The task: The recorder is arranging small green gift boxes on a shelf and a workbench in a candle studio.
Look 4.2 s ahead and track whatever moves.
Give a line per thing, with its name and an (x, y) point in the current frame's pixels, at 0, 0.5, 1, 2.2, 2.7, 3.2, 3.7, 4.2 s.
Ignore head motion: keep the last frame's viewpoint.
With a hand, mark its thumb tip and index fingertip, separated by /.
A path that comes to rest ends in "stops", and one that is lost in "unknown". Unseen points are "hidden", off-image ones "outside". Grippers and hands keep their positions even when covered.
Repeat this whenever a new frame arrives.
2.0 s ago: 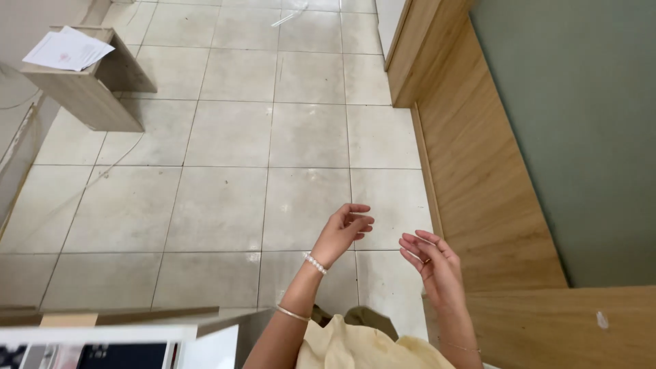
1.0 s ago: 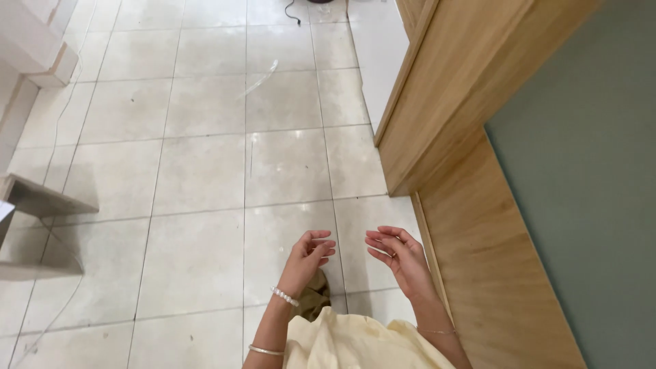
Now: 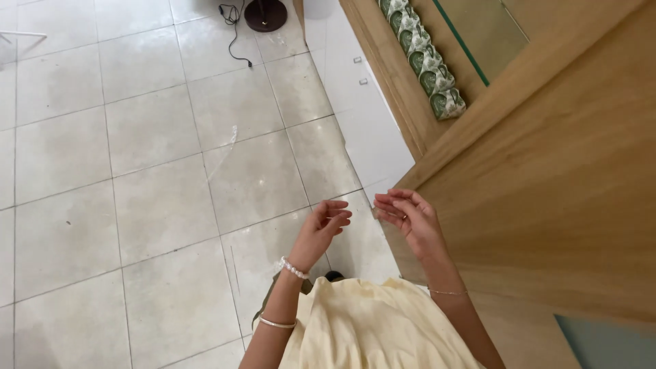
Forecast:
small green gift box: (447, 104) (447, 104) (447, 104) (390, 130) (377, 326) outside outside outside
left hand: (341, 213)/(345, 206) (344, 97)/(353, 96) (428, 85)/(443, 74) (397, 123)/(404, 138) (383, 292)/(408, 329) outside outside outside
right hand: (398, 200)/(391, 195) (397, 125)/(395, 123) (425, 126)/(432, 123) (378, 107)/(411, 136) (362, 317)/(381, 355) outside outside outside

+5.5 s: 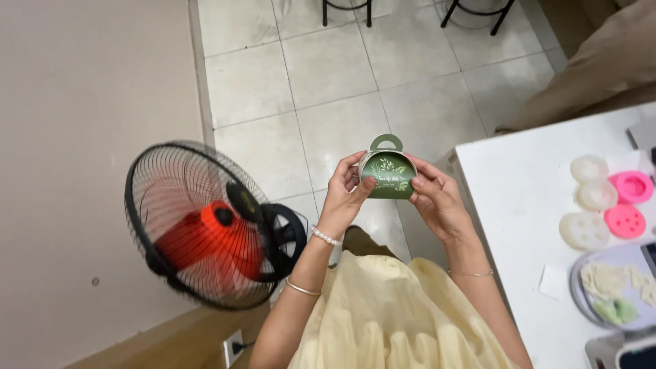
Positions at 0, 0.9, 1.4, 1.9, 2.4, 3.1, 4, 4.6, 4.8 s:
small green gift box: (387, 172) outside outside outside outside outside outside outside outside
left hand: (374, 179)/(366, 155) outside outside outside outside outside outside outside outside
right hand: (414, 176)/(403, 156) outside outside outside outside outside outside outside outside

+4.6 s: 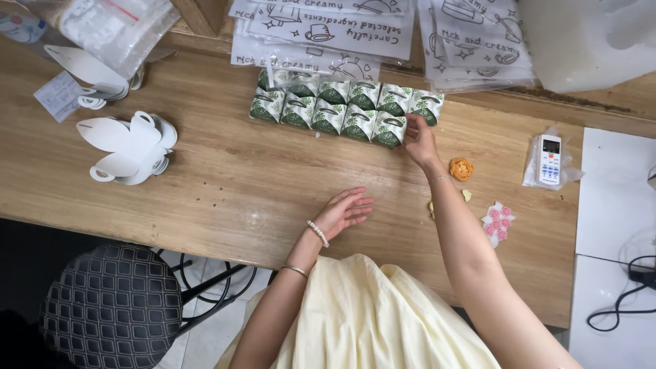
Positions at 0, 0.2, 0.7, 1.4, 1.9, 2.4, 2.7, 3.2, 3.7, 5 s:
left hand: (357, 195)/(364, 190) (361, 196)/(368, 193) (368, 201)/(375, 197) (283, 251)/(291, 238) outside outside outside outside outside outside
right hand: (394, 146)/(403, 116) (395, 146)/(405, 112) (391, 157)/(392, 151) (306, 226)/(301, 224) outside outside outside outside outside outside

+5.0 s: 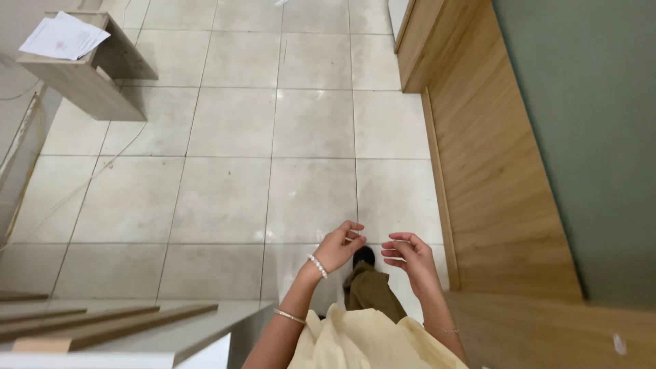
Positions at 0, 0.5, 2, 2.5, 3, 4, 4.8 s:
left hand: (363, 238)/(361, 229) (364, 88)/(361, 85) outside outside outside outside outside
right hand: (397, 240)/(391, 237) (416, 65)/(410, 66) outside outside outside outside outside

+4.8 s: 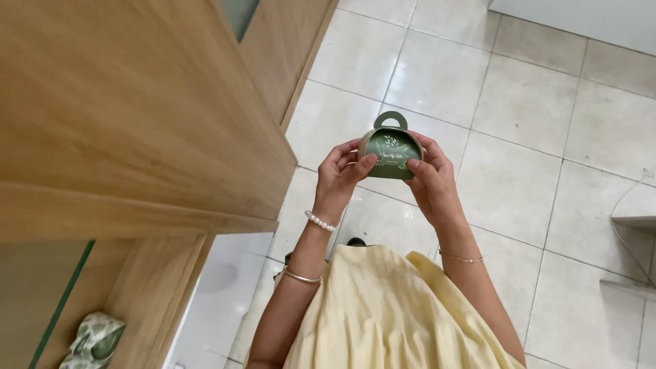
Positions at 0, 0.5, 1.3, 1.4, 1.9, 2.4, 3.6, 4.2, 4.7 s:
small green gift box: (391, 151) (431, 44) outside outside outside outside outside outside outside
left hand: (371, 158)/(363, 142) (412, 42)/(407, 46) outside outside outside outside outside outside outside
right hand: (410, 162)/(405, 133) (451, 49)/(450, 38) outside outside outside outside outside outside outside

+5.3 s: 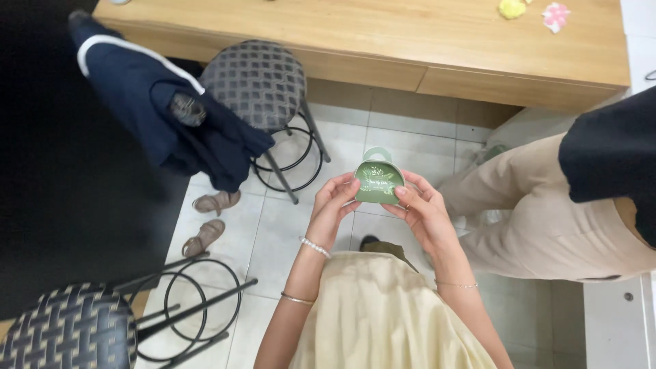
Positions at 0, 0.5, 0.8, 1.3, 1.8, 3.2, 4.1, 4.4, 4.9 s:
small green gift box: (378, 180) (436, 45) outside outside outside outside hidden hidden hidden
left hand: (354, 182)/(355, 175) (413, 43)/(411, 50) outside/(431, 3) outside outside outside (329, 130)/(313, 129) (306, 239)/(295, 247) outside
right hand: (401, 189)/(397, 173) (458, 48)/(454, 42) outside outside outside outside (318, 99)/(311, 104) (285, 202)/(282, 211) outside

